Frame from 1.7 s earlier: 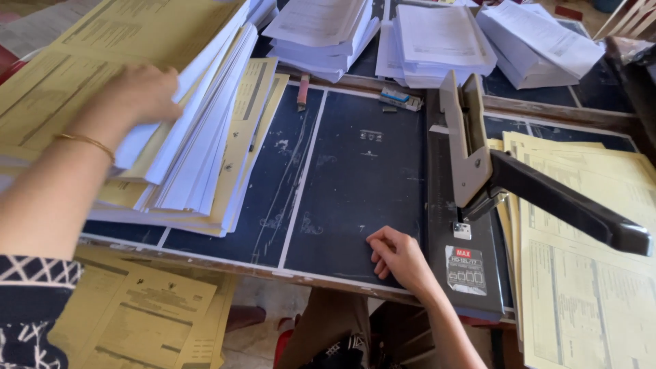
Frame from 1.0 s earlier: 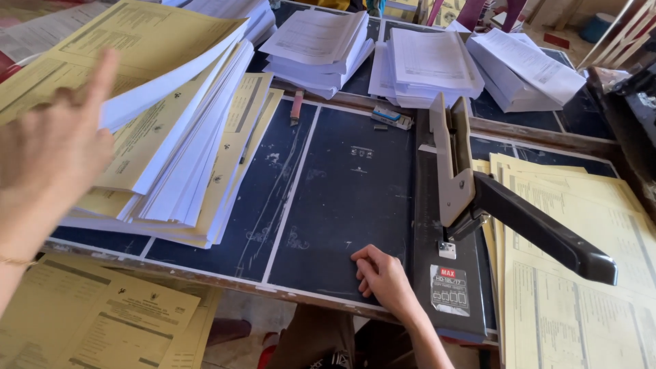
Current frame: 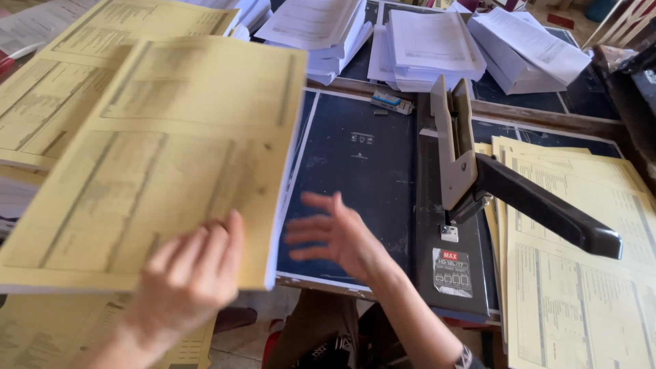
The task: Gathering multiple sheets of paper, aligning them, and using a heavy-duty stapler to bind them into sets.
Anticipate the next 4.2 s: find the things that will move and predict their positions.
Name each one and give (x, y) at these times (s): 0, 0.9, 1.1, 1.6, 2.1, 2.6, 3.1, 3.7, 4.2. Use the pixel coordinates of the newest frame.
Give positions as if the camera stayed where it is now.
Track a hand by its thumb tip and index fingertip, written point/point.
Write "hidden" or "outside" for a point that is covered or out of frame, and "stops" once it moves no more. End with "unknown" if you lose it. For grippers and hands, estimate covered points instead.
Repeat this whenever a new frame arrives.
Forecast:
thick stack of yellow and white forms: (169, 154) (319, 194) (320, 193) (325, 194) (321, 172) (315, 173) (324, 176) stops
left hand: (226, 224)/(233, 217) (365, 269)/(368, 268) (377, 283)/(393, 260) (265, 309)/(299, 247) (289, 274)/(301, 230) (405, 201)/(386, 175) (391, 184)/(381, 182) (386, 181)/(381, 182) (390, 185)/(392, 180)
right hand: (337, 197)/(301, 198) (374, 200)/(371, 194) (381, 196)/(394, 179) (391, 198)/(396, 174) (386, 176)/(391, 155) (393, 256)/(390, 237) (407, 263)/(402, 250) (395, 215)/(395, 196) (384, 210)/(391, 191)

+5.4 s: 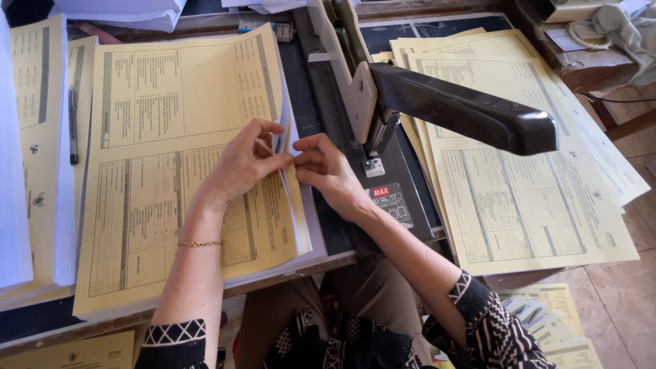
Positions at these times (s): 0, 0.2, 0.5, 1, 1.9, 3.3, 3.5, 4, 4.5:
yellow-covered set of sheets: (187, 149) (183, 149) (181, 148) (189, 154) (56, 98) (326, 185) (327, 188) (324, 184) (317, 184)
heavy-duty stapler: (369, 111) (369, 111) (369, 111) (369, 111) (369, 111) (369, 111) (369, 111) (369, 111) (359, 102)
left hand: (291, 158)/(281, 133) (279, 151)/(277, 127) (266, 149)/(278, 131) (259, 135)/(258, 124) outside (257, 199)/(226, 176) (255, 202)/(211, 155) (259, 201)/(267, 171) (256, 205)/(255, 168)
right hand: (298, 175)/(295, 146) (296, 174)/(295, 146) (295, 173)/(286, 163) (277, 153)/(292, 139) (307, 121)/(325, 99) (432, 209)/(432, 175) (432, 212)/(432, 179) (507, 132)/(480, 101) (397, 197)/(414, 113)

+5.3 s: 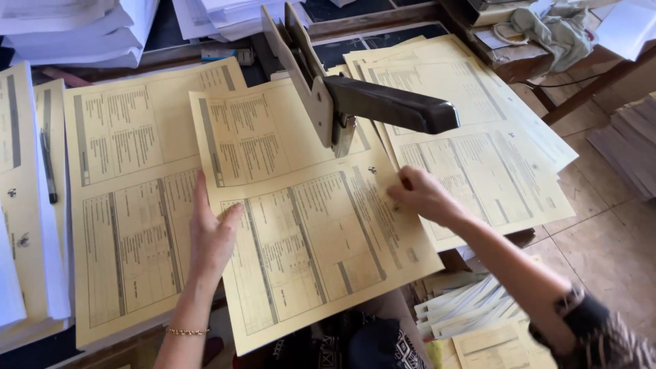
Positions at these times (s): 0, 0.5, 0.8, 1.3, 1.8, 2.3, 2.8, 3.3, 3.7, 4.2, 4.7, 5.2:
yellow-covered set of sheets: (302, 187) (372, 164) (368, 168) (361, 168) (364, 170) (370, 176) (476, 163) (468, 144) stops
heavy-duty stapler: (330, 108) (330, 108) (330, 108) (326, 114) (325, 112) (325, 122) stops
left hand: (243, 205)/(199, 168) (305, 192)/(278, 155) (302, 190)/(281, 151) (298, 189)/(292, 159) (295, 189)/(271, 154) (302, 201)/(285, 171) (288, 182)/(255, 166) (263, 181)/(257, 183) (264, 181)/(255, 178) (258, 177)/(254, 174) (266, 175)/(263, 164) (265, 177)/(262, 163)
right hand: (385, 195)/(394, 190) (447, 171)/(448, 163) (449, 152)/(450, 135) (362, 175)/(359, 108) (364, 118)/(350, 86) (431, 267)/(406, 291) (517, 225)/(519, 236) (429, 302)/(427, 320) (305, 223)/(294, 219) (275, 200)/(272, 203) (267, 201)/(262, 201) (262, 200)/(260, 202)

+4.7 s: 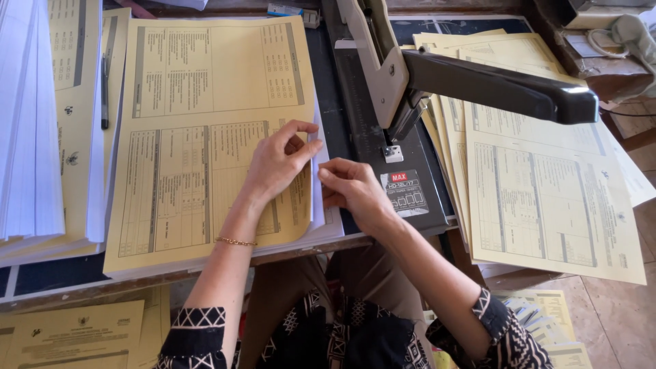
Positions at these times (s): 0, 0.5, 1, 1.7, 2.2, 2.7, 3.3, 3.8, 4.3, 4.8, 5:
yellow-covered set of sheets: (215, 125) (216, 123) (216, 124) (216, 124) (216, 124) (218, 129) (275, 247) (205, 93) (174, 109) (325, 192) (348, 168)
left hand: (321, 144)/(319, 133) (320, 146)/(319, 131) (317, 146)/(320, 130) (314, 145)/(320, 129) (314, 147)/(319, 130) (304, 135)/(305, 127) (170, 304)/(164, 298) (62, 233)/outside (76, 203)/(74, 190) (259, 198)/(215, 192) (288, 175)/(268, 189)
right hand: (317, 172)/(310, 171) (313, 170)/(308, 172) (315, 170)/(308, 173) (314, 166)/(309, 172) (319, 174)/(312, 168) (311, 148)/(323, 165) (384, 290)/(356, 250) (386, 157)/(396, 97) (358, 166)/(351, 143) (434, 247)/(433, 206) (462, 242)/(460, 203)

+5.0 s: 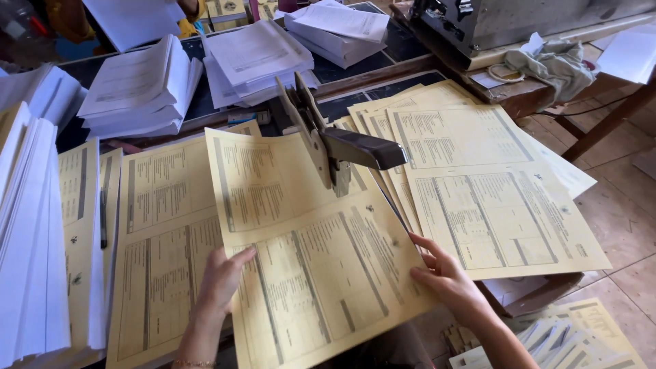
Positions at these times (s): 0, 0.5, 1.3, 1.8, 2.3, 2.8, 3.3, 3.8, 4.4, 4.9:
yellow-covered set of sheets: (308, 231) (312, 236) (318, 241) (316, 233) stops
left hand: (256, 249)/(241, 266) (259, 252)/(214, 232) (258, 248)/(217, 220) stops
right hand: (414, 271)/(409, 237) (423, 283)/(421, 253) (428, 295)/(428, 264) (374, 333)/(373, 326) (342, 343)/(338, 339) (337, 340)/(334, 340) (338, 343)/(334, 342) (341, 341)/(335, 341) stops

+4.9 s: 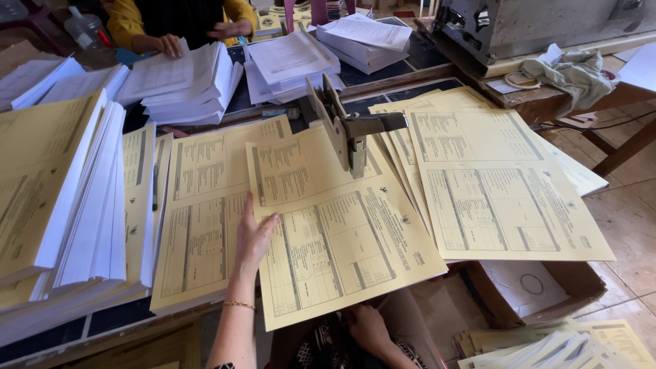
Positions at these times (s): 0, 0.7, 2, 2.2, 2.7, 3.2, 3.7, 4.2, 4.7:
yellow-covered set of sheets: (333, 205) (334, 206) (323, 201) (324, 201) (323, 200) (327, 200) (332, 196) (392, 187) (384, 183)
left hand: (278, 214)/(249, 191) (278, 212)/(249, 191) (274, 211)/(273, 191) (277, 214)/(277, 197) (275, 211)/(271, 193) (273, 208)/(248, 183) (274, 209)/(247, 183) (323, 198)/(306, 173) (324, 196)/(309, 166)
right hand: (346, 313)/(347, 315) (331, 336)/(342, 325) (426, 249)/(430, 257) (442, 221)/(442, 212) (363, 167)/(355, 131) (357, 180)/(357, 145) (413, 191)/(406, 196) (464, 193)/(463, 190) (459, 177)/(458, 163)

